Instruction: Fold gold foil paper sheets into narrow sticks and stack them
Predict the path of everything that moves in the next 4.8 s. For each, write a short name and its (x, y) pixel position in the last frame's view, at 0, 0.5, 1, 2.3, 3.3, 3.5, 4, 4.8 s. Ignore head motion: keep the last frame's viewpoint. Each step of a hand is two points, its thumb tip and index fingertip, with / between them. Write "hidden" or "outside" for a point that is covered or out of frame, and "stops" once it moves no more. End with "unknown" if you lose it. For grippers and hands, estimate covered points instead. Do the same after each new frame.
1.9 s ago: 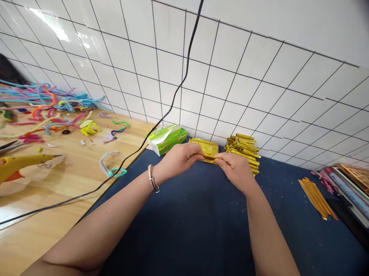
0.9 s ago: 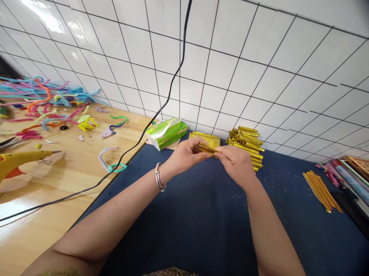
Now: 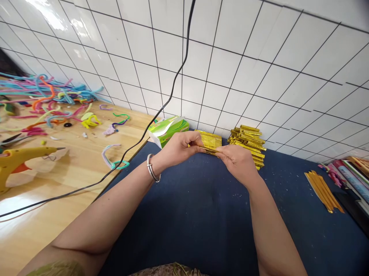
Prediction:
folded gold foil paper strip: (210, 150) (209, 149) (208, 153) (199, 176) (194, 180) (192, 181) (192, 181) (196, 183)
left hand: (205, 150)/(202, 149) (209, 152)/(208, 149) (212, 155)/(208, 154) (193, 178)/(192, 176) (185, 178)/(184, 179) (182, 174)/(184, 178) (174, 188)/(186, 182) (193, 204)/(198, 187)
right hand: (218, 154)/(214, 151) (217, 153)/(214, 151) (214, 155)/(211, 155) (205, 182)/(206, 184) (205, 186)/(203, 186) (206, 184)/(202, 182) (206, 192)/(199, 183) (202, 194)/(197, 187)

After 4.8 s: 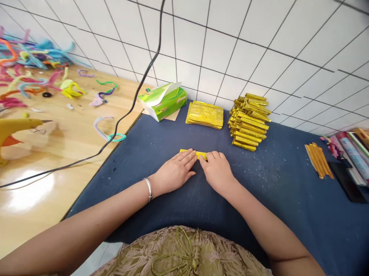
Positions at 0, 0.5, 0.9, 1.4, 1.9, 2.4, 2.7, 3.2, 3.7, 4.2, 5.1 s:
folded gold foil paper strip: (197, 154) (193, 155) (194, 156) (194, 157) (188, 156) (193, 156) (191, 157) (192, 158) (190, 157) (190, 157) (188, 161)
left hand: (195, 172)/(199, 157) (188, 175)/(194, 159) (191, 171)/(196, 155) (189, 171)/(195, 156) (183, 171)/(190, 157) (185, 175)/(192, 158) (183, 169)/(189, 160) (186, 167)/(193, 159) (186, 171)/(191, 159) (190, 173)/(194, 159) (172, 165)/(183, 163)
right hand: (203, 163)/(198, 157) (191, 174)/(196, 154) (193, 174)/(197, 155) (177, 168)/(183, 148) (191, 173)/(193, 154) (196, 173)/(198, 155) (196, 173)/(198, 155) (184, 172)/(188, 152) (193, 173)/(193, 155) (193, 172)/(193, 154) (201, 172)/(195, 162)

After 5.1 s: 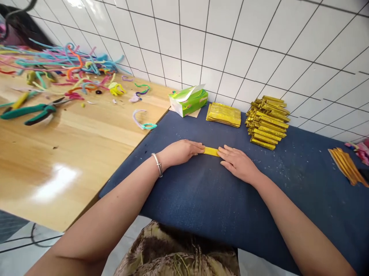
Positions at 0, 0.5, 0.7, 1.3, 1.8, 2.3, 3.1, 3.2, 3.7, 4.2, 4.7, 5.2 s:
folded gold foil paper strip: (211, 151) (211, 152) (211, 153) (214, 155) (212, 154) (209, 154) (208, 157) (208, 157) (210, 158) (210, 159) stops
left hand: (197, 153)/(206, 153) (199, 152)/(202, 152) (200, 152)/(201, 154) (206, 163)/(208, 155) (205, 170)/(211, 155) (195, 169)/(203, 156) (194, 161)/(199, 160) (195, 163)/(200, 160) (201, 172)/(206, 160) (191, 165)/(199, 162) (194, 166)/(200, 163) (201, 173)/(208, 161)
right hand: (223, 162)/(217, 153) (226, 160)/(221, 157) (226, 160)/(221, 158) (220, 166)/(221, 160) (196, 170)/(201, 148) (220, 171)/(218, 154) (220, 174)/(217, 161) (220, 175)/(217, 161) (217, 177)/(215, 163) (230, 174)/(221, 165) (229, 176)/(221, 166) (221, 175)/(219, 159)

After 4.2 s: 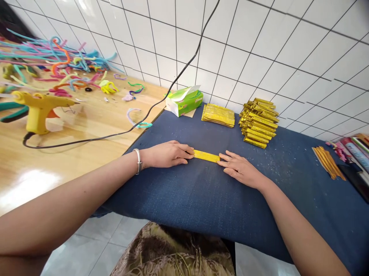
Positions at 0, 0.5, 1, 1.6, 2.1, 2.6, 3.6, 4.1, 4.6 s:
left hand: (188, 162)/(196, 160) (191, 164)/(197, 161) (198, 170)/(205, 159) (195, 171)/(204, 157) (190, 160)/(197, 157) (192, 159)/(194, 160) (190, 165)/(189, 166) (192, 156)/(192, 151) (190, 164)/(197, 164)
right hand: (226, 171)/(218, 163) (225, 173)/(217, 163) (218, 172)/(215, 156) (200, 177)/(202, 154) (217, 171)/(210, 157) (221, 168)/(214, 163) (219, 175)/(215, 169) (221, 167)/(219, 163) (223, 162)/(220, 161)

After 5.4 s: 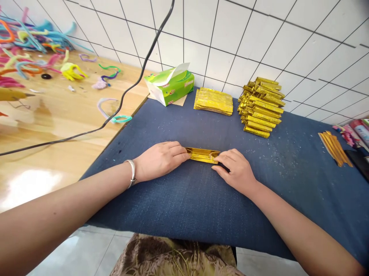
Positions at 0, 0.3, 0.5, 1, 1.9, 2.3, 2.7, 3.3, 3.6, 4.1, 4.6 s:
folded gold foil paper strip: (202, 156) (202, 156) (201, 158) (201, 159) (201, 157) (202, 158) (202, 158) (202, 158) (202, 158) (203, 158) (201, 166)
left hand: (184, 161)/(191, 158) (183, 162)/(190, 159) (183, 163)/(188, 160) (185, 163)/(185, 163) (187, 158)/(181, 161) (188, 159)/(182, 161) (192, 170)/(199, 165) (188, 175)/(195, 170) (185, 177)/(195, 170) (182, 164)/(194, 165) (196, 170)/(199, 160)
right hand: (217, 167)/(214, 161) (217, 166)/(214, 164) (216, 164)/(215, 167) (217, 162)/(217, 167) (216, 161)/(221, 167) (215, 161)/(223, 165) (217, 162)/(222, 164) (205, 183)/(200, 168) (212, 181)/(207, 171) (220, 172)/(213, 173) (196, 220)/(189, 208)

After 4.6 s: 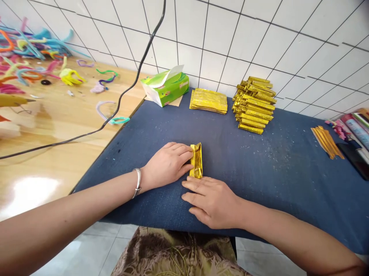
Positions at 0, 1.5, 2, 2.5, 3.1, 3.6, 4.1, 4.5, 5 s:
left hand: (192, 165)/(195, 156) (180, 163)/(188, 161) (183, 161)/(185, 160) (184, 157)/(182, 160) (185, 158)/(190, 157) (186, 157)/(189, 156) (186, 160)/(187, 156) stops
right hand: (192, 210)/(186, 200) (214, 164)/(208, 156) (215, 160)/(210, 158) (214, 157)/(213, 161) (213, 156)/(211, 154) stops

